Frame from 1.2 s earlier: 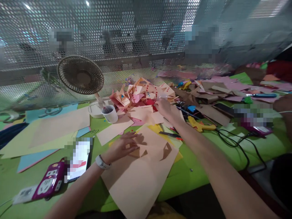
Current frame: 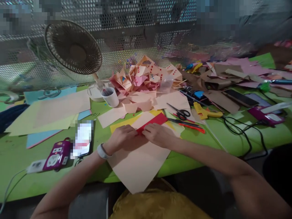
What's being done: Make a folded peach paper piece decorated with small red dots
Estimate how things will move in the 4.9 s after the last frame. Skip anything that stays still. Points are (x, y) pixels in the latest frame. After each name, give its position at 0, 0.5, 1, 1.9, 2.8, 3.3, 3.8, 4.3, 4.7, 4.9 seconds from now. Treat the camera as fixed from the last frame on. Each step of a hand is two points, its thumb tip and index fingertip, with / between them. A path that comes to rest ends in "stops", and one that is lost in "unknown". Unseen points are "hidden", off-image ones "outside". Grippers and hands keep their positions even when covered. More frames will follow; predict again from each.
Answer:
red paper strip: (150, 124) (144, 128) (142, 130) (142, 130) (140, 126) (144, 126) (141, 126) stops
left hand: (137, 135)/(138, 136) (130, 136)/(135, 135) (135, 136)/(137, 135) (135, 134)/(133, 136) (129, 131)/(128, 133) (139, 141)/(141, 126) (147, 154)/(145, 128) (146, 158)/(146, 131) stops
right hand: (146, 133)/(146, 134) (151, 129)/(150, 130) (149, 132)/(149, 134) (148, 131)/(152, 132) (149, 126)/(153, 128) (148, 127)/(154, 128) (148, 128)/(153, 130) stops

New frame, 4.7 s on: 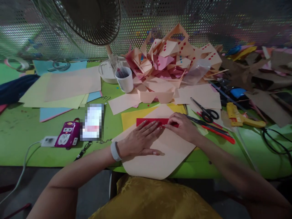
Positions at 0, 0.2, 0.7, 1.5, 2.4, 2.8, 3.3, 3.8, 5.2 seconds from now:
left hand: (159, 157)/(163, 128) (160, 156)/(162, 128) (160, 153)/(160, 127) (160, 153)/(158, 127) (161, 152)/(159, 126) (161, 151)/(160, 126) (160, 151)/(157, 127) (160, 150)/(159, 126) (158, 148)/(158, 124)
right hand: (163, 125)/(169, 127) (164, 126)/(168, 127) (164, 126)/(169, 127) (164, 125)/(169, 127) (165, 124)/(170, 125) (167, 123)/(174, 123) (157, 153)/(154, 131) (157, 152)/(159, 127) (173, 144)/(177, 126)

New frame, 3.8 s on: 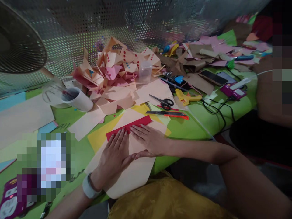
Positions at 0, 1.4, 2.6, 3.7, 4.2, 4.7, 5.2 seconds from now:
left hand: (136, 156)/(129, 133) (134, 155)/(127, 132) (125, 134)/(123, 137) (120, 139)/(115, 126) (154, 156)/(139, 126) (149, 158)/(134, 128) (140, 158)/(130, 130)
right hand: (134, 159)/(130, 134) (147, 144)/(145, 126) (138, 130)/(140, 129) stops

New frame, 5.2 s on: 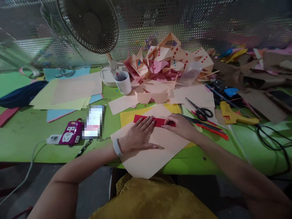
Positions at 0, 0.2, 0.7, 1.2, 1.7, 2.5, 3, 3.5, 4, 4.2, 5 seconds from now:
left hand: (158, 150)/(156, 122) (152, 146)/(152, 120) (149, 147)/(150, 119) (152, 149)/(153, 122) (152, 149)/(154, 122) stops
right hand: (163, 126)/(166, 126) (163, 126)/(165, 126) (162, 126)/(165, 125) (152, 124)/(155, 125) (168, 127)/(170, 128) (149, 143)/(153, 123) (150, 143)/(155, 124) (167, 143)/(173, 127) (179, 134)/(183, 132) (160, 127)/(169, 134) (179, 130)/(189, 138)

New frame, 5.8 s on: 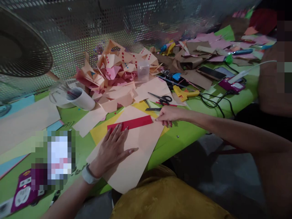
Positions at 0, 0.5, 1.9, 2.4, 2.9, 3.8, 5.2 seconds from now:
red paper strip: (130, 124) (129, 125) (125, 126) (124, 127) (122, 127) stops
orange and black utility knife: (160, 109) (160, 109) (160, 109) (160, 109) (165, 110) (169, 112) (158, 116)
left hand: (134, 151)/(129, 128) (132, 149)/(129, 129) (117, 133)/(106, 143) (106, 133)/(97, 142) (135, 141)/(130, 121) (141, 144)/(136, 122) (142, 144)/(137, 124)
right hand: (152, 123)/(161, 125) (136, 130)/(146, 131) (134, 130)/(147, 131) (135, 129)/(146, 131) (157, 113)/(160, 110) (166, 115)/(165, 112) (160, 118)/(154, 119)

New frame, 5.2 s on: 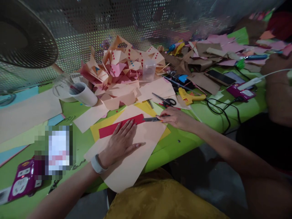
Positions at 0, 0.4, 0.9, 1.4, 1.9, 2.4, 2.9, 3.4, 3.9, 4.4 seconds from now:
orange and black utility knife: (161, 118) (159, 118) (157, 118) (158, 119) (158, 118) (158, 119) (158, 120) (155, 121) (154, 122) (153, 122)
left hand: (141, 146)/(138, 125) (141, 146)/(138, 125) (141, 146)/(138, 125) (141, 146)/(138, 125) (141, 146)/(138, 125) (141, 146)/(138, 125) (142, 146)/(138, 125) (142, 146)/(138, 125) (142, 147)/(138, 124) (133, 148)/(130, 125)
right hand: (163, 120)/(156, 120) (161, 122)/(155, 120) (159, 122)/(155, 120) (159, 123)/(155, 121) (160, 120)/(154, 119) (159, 123)/(154, 121) (158, 123)/(152, 122) (155, 125)/(150, 122) (154, 125)/(148, 123) (154, 125)/(149, 123)

